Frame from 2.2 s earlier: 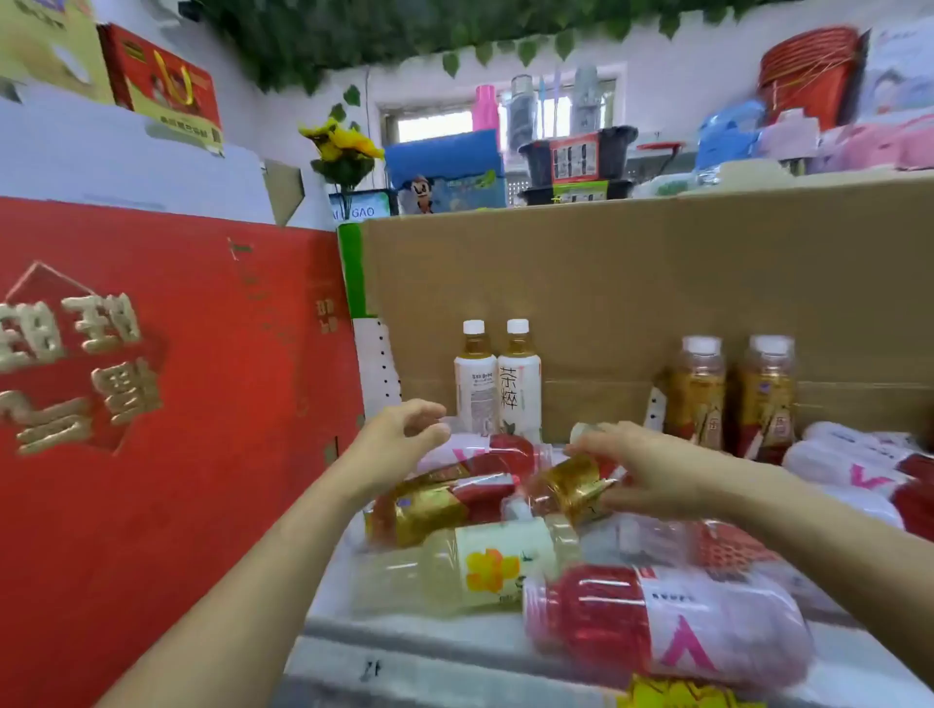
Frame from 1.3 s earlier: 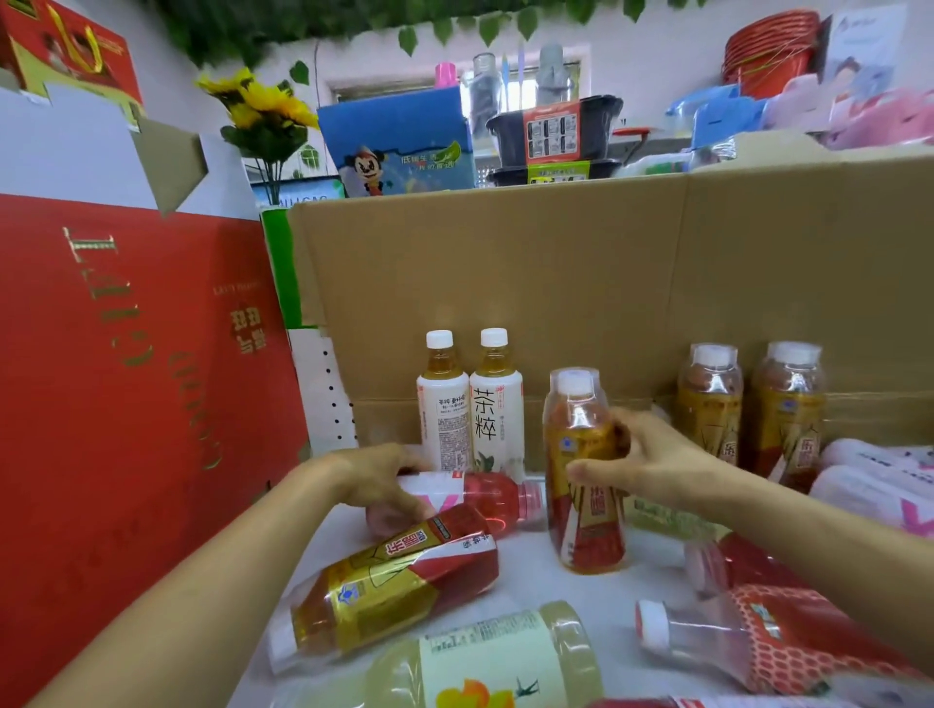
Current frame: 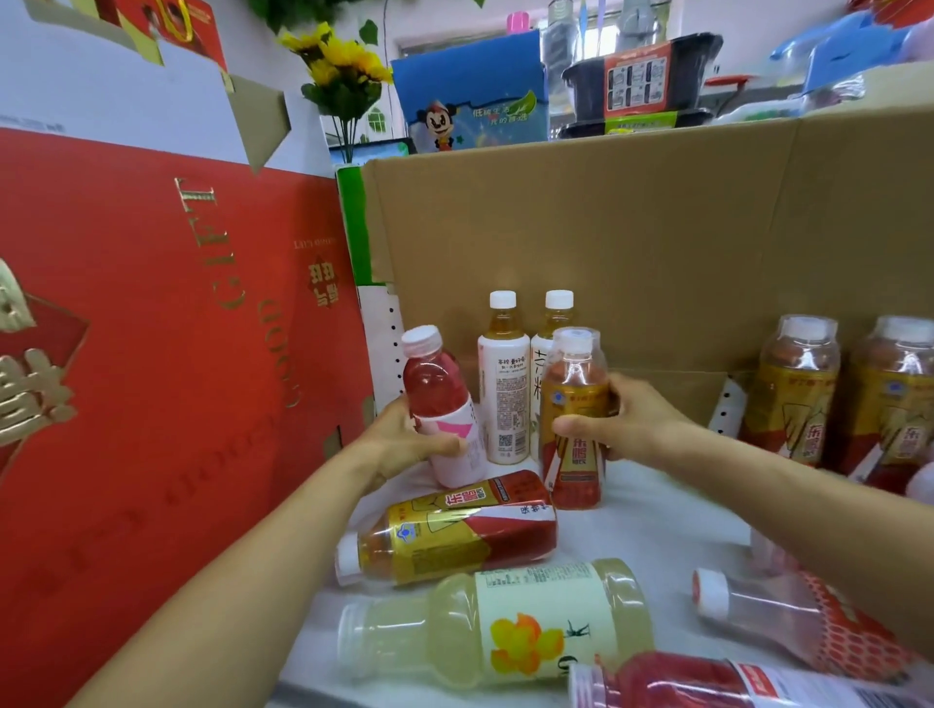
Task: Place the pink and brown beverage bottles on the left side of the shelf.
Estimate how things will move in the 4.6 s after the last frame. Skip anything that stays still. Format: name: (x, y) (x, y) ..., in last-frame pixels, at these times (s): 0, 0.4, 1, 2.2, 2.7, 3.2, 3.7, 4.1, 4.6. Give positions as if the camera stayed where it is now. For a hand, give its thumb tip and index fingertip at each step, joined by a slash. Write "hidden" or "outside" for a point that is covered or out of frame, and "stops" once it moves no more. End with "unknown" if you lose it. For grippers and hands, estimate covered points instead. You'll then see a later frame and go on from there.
pink vitamin water bottle: (442, 410) (458, 401) (450, 385) stops
gold and red energy drink bottle: (452, 531) (452, 531) (443, 531) (375, 450) (378, 437) stops
pale yellow juice bottle: (499, 628) (499, 628) (491, 622) (482, 447) stops
pink vitamin water bottle: (737, 686) (737, 686) (737, 686) (737, 686) (737, 686) (715, 672) (549, 531) (515, 507) (446, 498)
pink patterned lychee soda bottle: (825, 625) (825, 625) (825, 625) (825, 625) (825, 625) (825, 625) outside (906, 613) (577, 465)
left hand: (465, 454)/(454, 409) (467, 439)/(447, 409) (393, 543)/(386, 524) (395, 378)/(397, 339) (412, 426)/(389, 371) (694, 696)/(639, 705) (608, 445)/(571, 412) (579, 451)/(546, 379) (496, 455)/(475, 370)
right hand: (551, 427)/(567, 396) (590, 440)/(604, 400) (497, 645)/(481, 585) (448, 474)/(469, 415) (564, 557)/(552, 483) outside/(846, 609) (768, 628)/(744, 548) (722, 498)/(765, 503) (559, 362)/(565, 369)

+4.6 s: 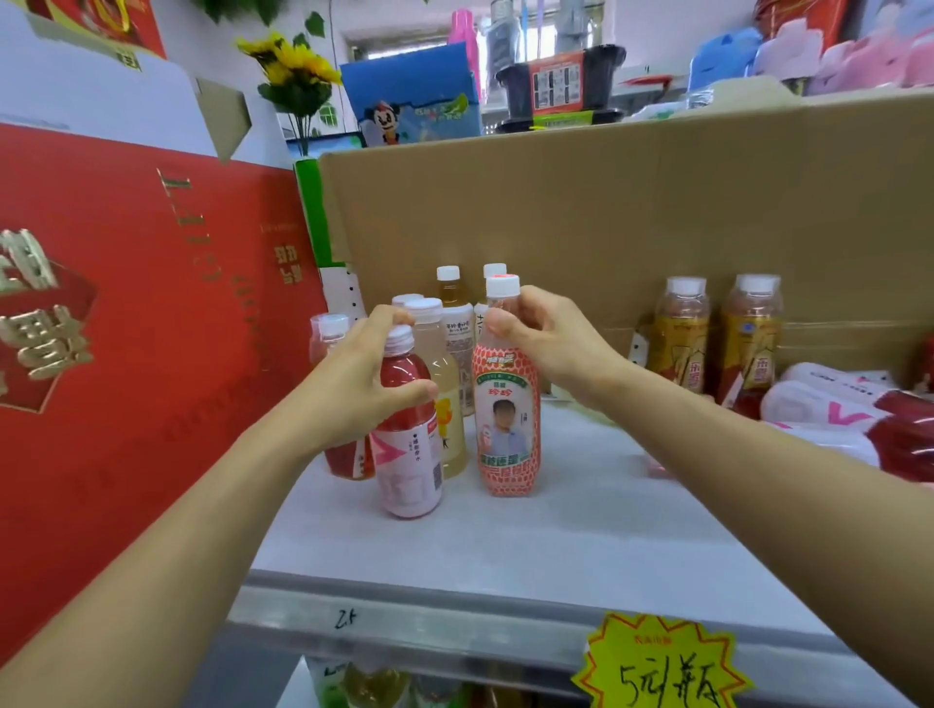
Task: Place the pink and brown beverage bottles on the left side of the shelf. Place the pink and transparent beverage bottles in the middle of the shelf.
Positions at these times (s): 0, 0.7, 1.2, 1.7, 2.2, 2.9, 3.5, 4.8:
pale yellow juice bottle: (641, 402) (641, 402) (624, 407) (628, 352) (603, 355) (684, 343) stops
pink vitamin water bottle: (790, 453) (790, 453) (781, 447) (798, 428) (694, 371) (705, 355) stops
pink vitamin water bottle: (854, 423) (854, 423) (854, 423) (854, 423) (854, 423) (854, 423) (877, 429) (893, 386)
pink vitamin water bottle: (861, 391) (861, 391) (861, 391) (861, 391) (861, 391) (861, 391) (899, 392) (920, 384)
pink patterned lychee soda bottle: (919, 578) (919, 578) (919, 578) (919, 578) (919, 578) (919, 578) (919, 578) outside
left hand: (440, 384)/(422, 321) (658, 384)/(635, 360) (587, 364)/(520, 377) (636, 279)/(618, 250) (604, 284)/(593, 264) (832, 435)/(903, 385) (879, 456)/(879, 383) outside
right hand: (486, 311)/(494, 320) (648, 402)/(666, 405) (731, 489)/(708, 427) (764, 474)/(730, 405) (660, 364)/(674, 327) outside outside outside

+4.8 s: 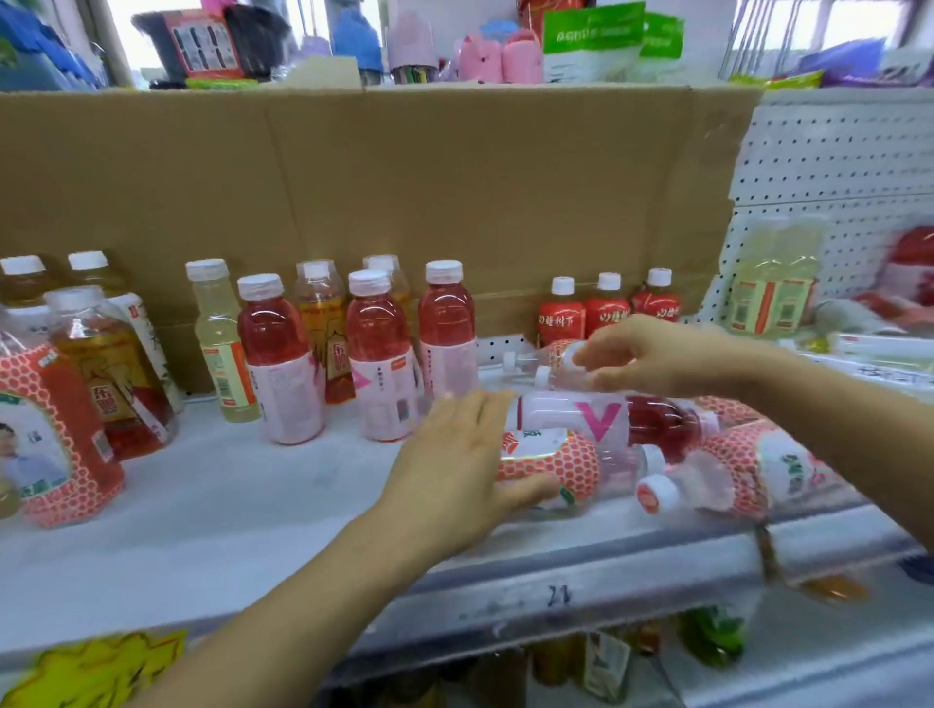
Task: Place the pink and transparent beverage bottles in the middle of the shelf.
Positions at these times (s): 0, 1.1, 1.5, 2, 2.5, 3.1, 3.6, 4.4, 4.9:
pink patterned lychee soda bottle: (547, 467) (301, 387) (295, 383) stops
pink vitamin water bottle: (613, 423) (542, 389) (452, 380) (425, 392) stops
pink patterned lychee soda bottle: (752, 472) (752, 472) (752, 472) (752, 472) (762, 470) (627, 382) (505, 374) (471, 379) (471, 379)
pink patterned lychee soda bottle: (722, 410) (722, 410) (722, 410) (722, 410) (722, 410) (693, 398) (632, 367) (560, 343) (560, 343)
pink patterned lychee soda bottle: (569, 362) (569, 362) (569, 362) (569, 362) (569, 362) (569, 362) (569, 362) (618, 357) (690, 298)
left hand: (566, 473)/(524, 373) (358, 396)/(272, 346) (345, 396)/(263, 346) (327, 409)/(227, 353) (718, 494)/(657, 442) (603, 268)/(577, 237) (512, 259)/(506, 236) (541, 257)/(512, 215) (650, 270)/(634, 231)
right hand: (583, 383)/(571, 369) (582, 410)/(566, 354) (419, 365)/(444, 311) (415, 378)/(418, 335) (781, 503)/(711, 421) (649, 405)/(653, 383) (601, 384)/(604, 354) (592, 391)/(584, 342) (610, 342)/(597, 299)

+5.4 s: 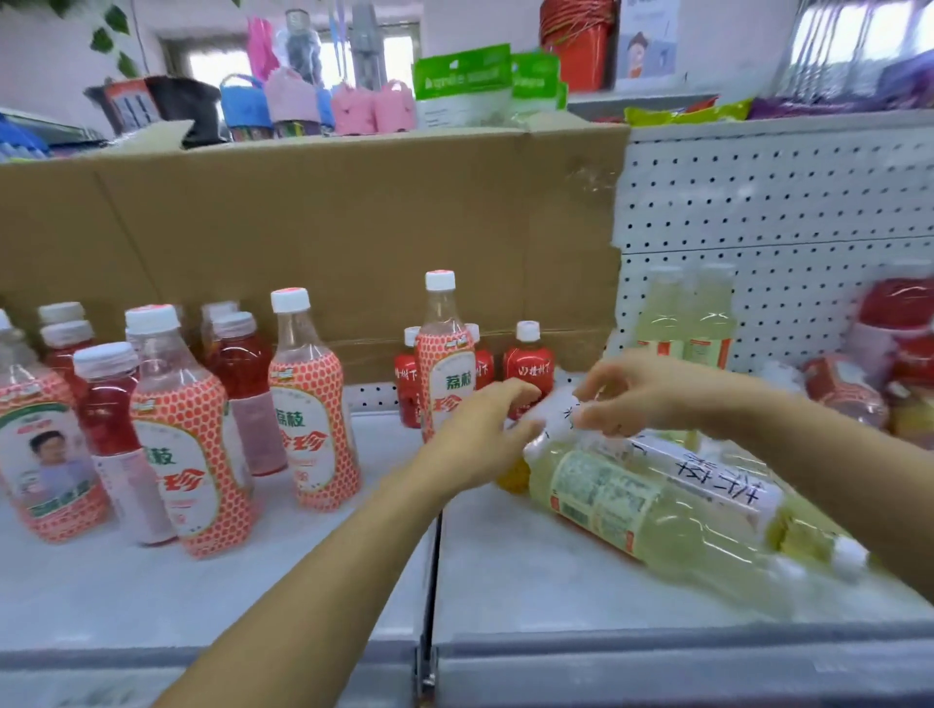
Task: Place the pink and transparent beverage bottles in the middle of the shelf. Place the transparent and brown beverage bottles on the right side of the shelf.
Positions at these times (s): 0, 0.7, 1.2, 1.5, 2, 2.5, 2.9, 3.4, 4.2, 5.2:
white-label tea bottle: (540, 431) (554, 414) (463, 418) (442, 416) (433, 415) stops
pale yellow juice bottle: (649, 523) (638, 531) (639, 454) (562, 429) (539, 410) stops
white-label tea bottle: (708, 482) (708, 482) (708, 482) (708, 482) (708, 482) (720, 494) (661, 388) (636, 343) stops
pale yellow juice bottle: hidden (873, 512) (873, 512) (873, 512) (873, 512) (873, 512) (852, 509) (840, 452) (653, 427) (686, 421)
white-label tea bottle: hidden (742, 438) (742, 438) (742, 438) (742, 438) (742, 438) (742, 438) (742, 438) (767, 467) (764, 409)
left hand: (541, 419)/(539, 394) (574, 426)/(543, 407) (501, 460)/(458, 389) (477, 451)/(433, 384) (508, 435)/(466, 360) (679, 509)/(695, 432) (702, 410)/(640, 370) (660, 367)/(616, 346) (692, 428)/(631, 382) outside
right hand: (569, 423)/(583, 411) (659, 590)/(653, 512) (668, 456)/(636, 382) (528, 378)/(533, 326) (600, 364)/(603, 313) (789, 539)/(764, 465) (810, 530)/(813, 442) (798, 469)/(833, 420) (738, 488)/(752, 440) (922, 450)/(874, 419)

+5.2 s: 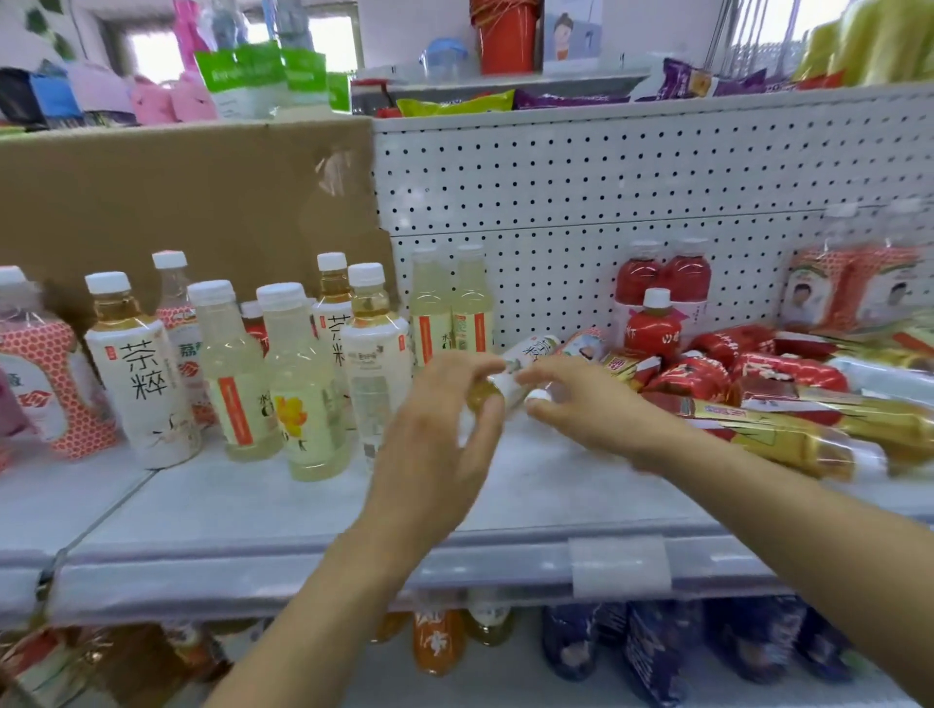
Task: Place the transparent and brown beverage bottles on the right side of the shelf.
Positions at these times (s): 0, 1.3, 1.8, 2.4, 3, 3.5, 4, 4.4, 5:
white-label tea bottle: (514, 371) (531, 372) (510, 328) (540, 289) stops
pink patterned lychee soda bottle: (576, 355) (591, 308) (595, 292) stops
gold and red energy drink bottle: (628, 372) (628, 372) (628, 372) (611, 390) (545, 392) (529, 379) (505, 371) stops
gold and red energy drink bottle: (759, 441) (759, 441) (759, 441) (722, 445) (729, 443) (630, 370) (576, 360) stops
small red juice bottle: (686, 382) (686, 382) (686, 382) (686, 382) (686, 382) (686, 382) (686, 382) (696, 392) (654, 386)
left hand: (496, 391)/(502, 362) (550, 385)/(527, 366) (532, 351)/(483, 319) (619, 423)/(578, 392) (561, 282)/(521, 284) (561, 340)/(534, 282) (552, 318)/(528, 256) (716, 363)/(681, 358) (707, 365)/(639, 347)
right hand: (526, 403)/(511, 378) (583, 249)/(590, 250) (623, 301)/(614, 291) (727, 450)/(685, 393) (782, 483)/(765, 406) (628, 332)/(640, 305) (633, 300)/(624, 260) (783, 392)/(772, 376) (894, 459)/(864, 387)

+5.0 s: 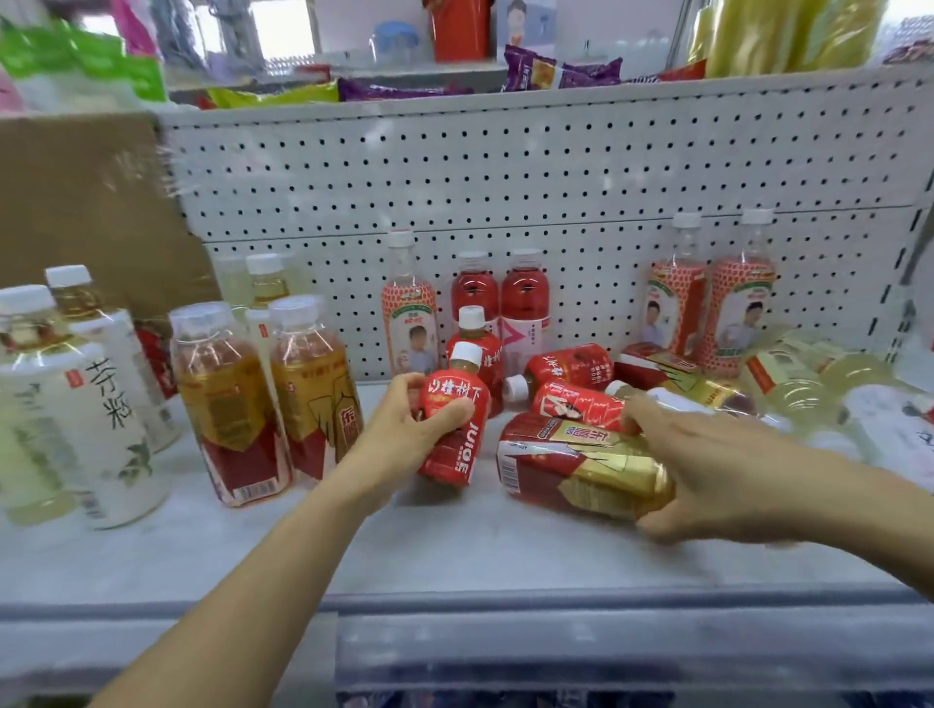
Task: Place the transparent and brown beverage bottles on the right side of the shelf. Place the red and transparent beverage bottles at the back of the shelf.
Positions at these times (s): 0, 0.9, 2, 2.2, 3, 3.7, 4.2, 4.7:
small red juice bottle: (454, 418) (413, 385) stops
gold and red energy drink bottle: (598, 470) (474, 408) (385, 407) stops
small red juice bottle: (572, 404) (572, 404) (504, 428) (505, 425) (525, 390) (525, 390) hidden hidden
small red juice bottle: (566, 369) hidden (574, 381) (549, 386) (588, 364) stops
white-label tea bottle: (679, 404) (679, 404) (679, 404) (679, 404) (679, 404) (718, 481) (631, 396) (608, 402)
gold and red energy drink bottle: (683, 380) (683, 380) (683, 380) (683, 380) (683, 380) (687, 394) (691, 386) (662, 369)
left hand: (476, 401)/(433, 375) (516, 423)/(430, 318) (550, 425)/(490, 368) (550, 420)/(486, 366) (580, 406)/(526, 341) (689, 428)/(615, 395) (600, 420)/(542, 300) (593, 408)/(532, 296)
right hand: (631, 527)/(626, 436) (465, 357)/(485, 320) (574, 388)/(541, 353) (552, 404)/(527, 363) (676, 380)/(674, 380) (752, 451)/(756, 400) (734, 404)/(761, 356) (674, 282)/(667, 257)

